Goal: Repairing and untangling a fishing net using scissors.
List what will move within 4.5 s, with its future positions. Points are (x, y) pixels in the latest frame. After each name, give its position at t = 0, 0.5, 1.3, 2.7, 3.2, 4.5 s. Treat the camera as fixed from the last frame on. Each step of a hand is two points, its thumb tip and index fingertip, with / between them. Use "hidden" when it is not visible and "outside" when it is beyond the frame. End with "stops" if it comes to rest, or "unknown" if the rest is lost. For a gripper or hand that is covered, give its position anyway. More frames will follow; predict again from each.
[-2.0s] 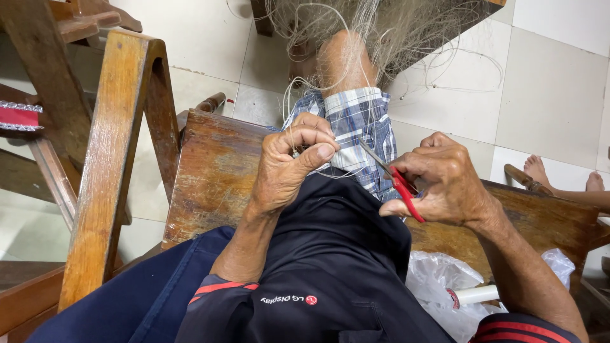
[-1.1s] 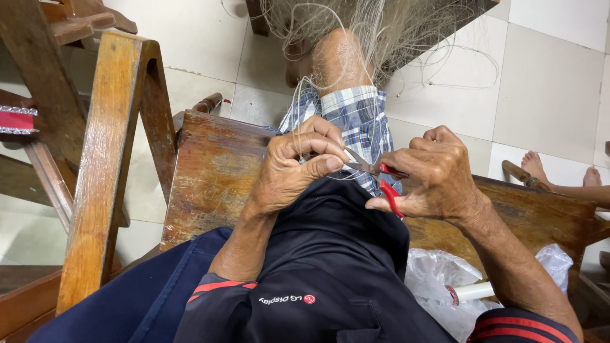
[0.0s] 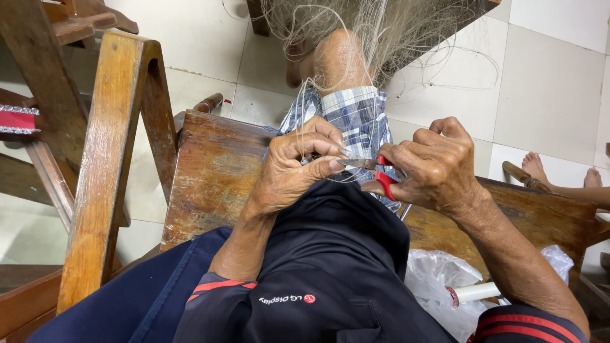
red-handled scissors: (373, 165) (373, 163) (408, 166) (463, 189) (525, 194) (554, 165)
nylon line of fishing net: (342, 161) (342, 160) (345, 160) (369, 186) (391, 194) (338, 119)
left hand: (345, 161)/(345, 159) (346, 162)/(344, 159) (344, 157)/(345, 155) (355, 164)/(361, 164) (363, 160)/(371, 157) (163, 24)/(178, 19)
right hand: (376, 162)/(383, 154) (370, 162)/(387, 153) (380, 175)/(405, 151) (454, 236)/(425, 180) (528, 245)/(487, 188) (550, 190)/(516, 150)

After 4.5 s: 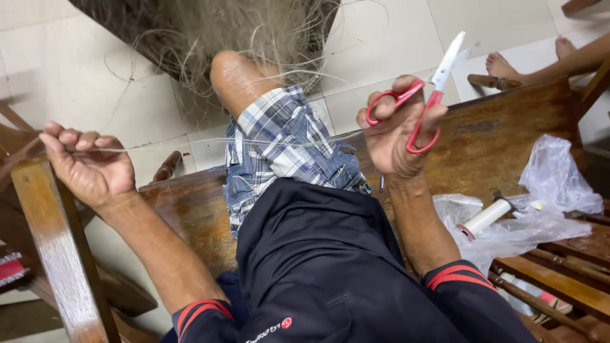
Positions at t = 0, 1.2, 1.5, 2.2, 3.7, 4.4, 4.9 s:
red-handled scissors: (435, 86) (390, 82) (390, 86) (394, 89) (382, 151) (356, 149) (352, 151)
nylon line of fishing net: (229, 141) (309, 164) (317, 157) (324, 152) (331, 134) (334, 142) (333, 142)
left hand: (41, 137)/(51, 126) (297, 177)/(320, 150) (311, 151)/(319, 149) (320, 151)/(326, 157) (325, 126)/(331, 134) (328, 138)/(331, 146) (329, 139)/(334, 146)
right hand: (443, 111)/(398, 88) (410, 114)/(354, 93) (409, 119)/(355, 99) (414, 119)/(360, 100) (353, 178)/(367, 140) (337, 167)/(354, 137) (335, 162)/(350, 142)

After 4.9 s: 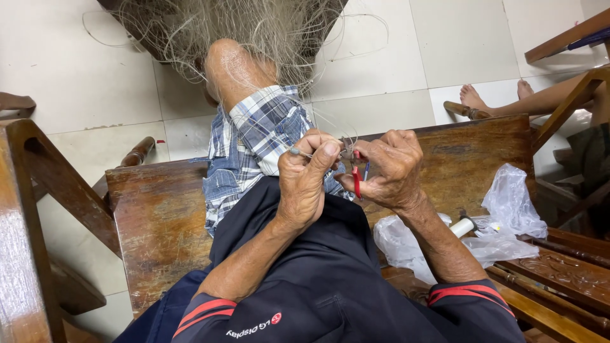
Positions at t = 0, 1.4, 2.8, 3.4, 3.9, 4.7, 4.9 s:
red-handled scissors: (354, 160) (393, 159) (416, 120) (414, 123) (396, 120) (392, 118) (392, 117)
nylon line of fishing net: (339, 149) (335, 143) (319, 150) (333, 173) (325, 178) (319, 183) (318, 182)
left hand: (337, 145)/(338, 153) (327, 147)/(329, 141) (266, 147)/(269, 141) (299, 143)/(310, 129) (299, 145)/(303, 143) stops
right hand: (335, 169)/(353, 151) (374, 193)/(363, 143) (419, 140)/(391, 113) (416, 147)/(384, 120) (397, 144)/(369, 119) (402, 139)/(367, 119) (404, 138)/(368, 118)

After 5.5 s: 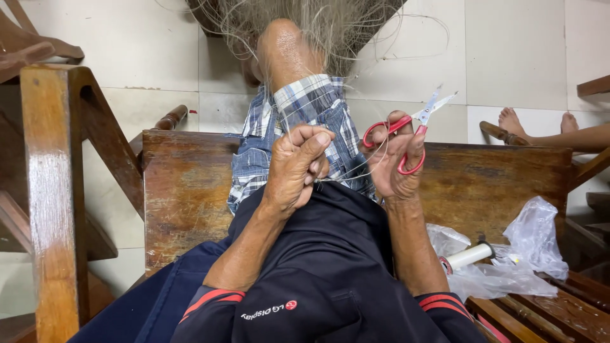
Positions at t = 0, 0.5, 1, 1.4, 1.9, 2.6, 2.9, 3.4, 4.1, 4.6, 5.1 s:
red-handled scissors: (421, 117) (435, 162) (368, 169) (359, 165) (360, 161) (362, 159) (364, 158) (366, 159) (398, 163) (420, 147) (404, 98)
nylon line of fishing net: (345, 176) (344, 175) (348, 153) (347, 152) (345, 151) (345, 149) (346, 149) (346, 149) (350, 173) (346, 175) (337, 176)
left hand: (327, 135)/(331, 133) (332, 138)/(333, 134) (343, 146)/(345, 141) (341, 146)/(342, 141) (340, 146)/(341, 141) (341, 146)/(343, 141) (342, 145)/(343, 141) (344, 146)/(345, 141) (337, 140)/(340, 135) (319, 137)/(323, 133) (318, 141)/(323, 140)
right hand: (423, 137)/(394, 115) (388, 176)/(411, 143) (342, 188)/(364, 161) (339, 178)/(357, 155) (346, 171)/(360, 154) (352, 167)/(360, 154) (356, 166)/(362, 156) (355, 165)/(367, 157) (361, 195)/(374, 162) (402, 161)/(391, 140) (400, 111)/(378, 93)

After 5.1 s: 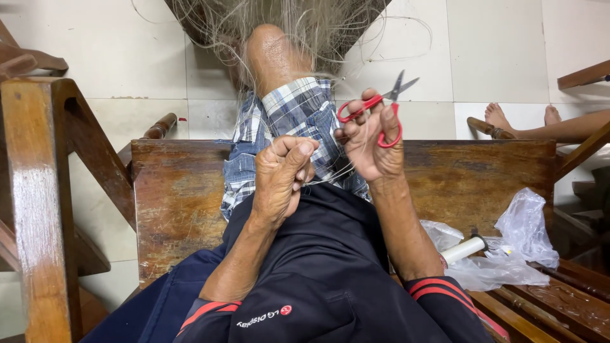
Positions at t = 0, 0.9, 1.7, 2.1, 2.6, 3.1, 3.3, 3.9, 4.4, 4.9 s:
red-handled scissors: (393, 96) (459, 112) (455, 103) (451, 104) (451, 103) (448, 104) (449, 104) (451, 104) (447, 101) (438, 102)
nylon line of fishing net: (330, 177) (350, 160) (343, 147) (342, 150) (342, 150) (342, 153) (342, 153) (341, 147) (338, 145) (330, 145)
left hand: (309, 143)/(314, 141) (304, 127)/(309, 126) (277, 120)/(285, 120) (282, 125)/(290, 126) (270, 124)/(285, 125) (301, 135)/(301, 128) (304, 136)/(305, 132) (288, 126)/(291, 125) (277, 124)/(283, 125) (254, 123)/(263, 124)
right hand: (389, 109)/(366, 92) (456, 121)/(441, 100) (449, 109)/(438, 90) (444, 109)/(434, 91) (441, 109)/(432, 91) (436, 111)/(428, 94) (437, 109)/(429, 93) (443, 108)/(432, 91) (437, 107)/(426, 92) (428, 108)/(416, 93)

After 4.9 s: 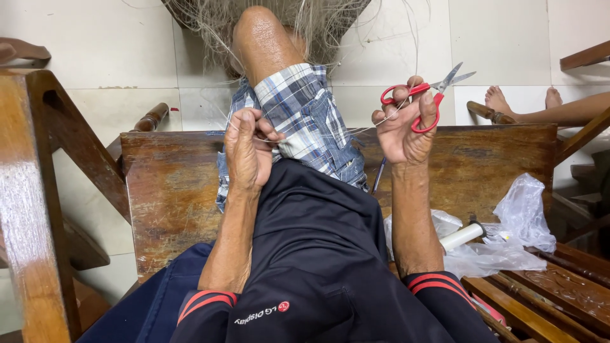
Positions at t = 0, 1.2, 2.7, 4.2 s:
red-handled scissors: (439, 88) (436, 91) (436, 90) (449, 111)
nylon line of fishing net: (326, 134) (321, 142) (314, 128) (355, 149)
left hand: (247, 114)/(256, 114) (258, 115)/(261, 111) (212, 113)/(232, 118) (313, 160)/(322, 166)
right hand: (428, 94)/(416, 79) (423, 101)/(411, 83) (423, 97)/(411, 81) (455, 126)/(428, 103)

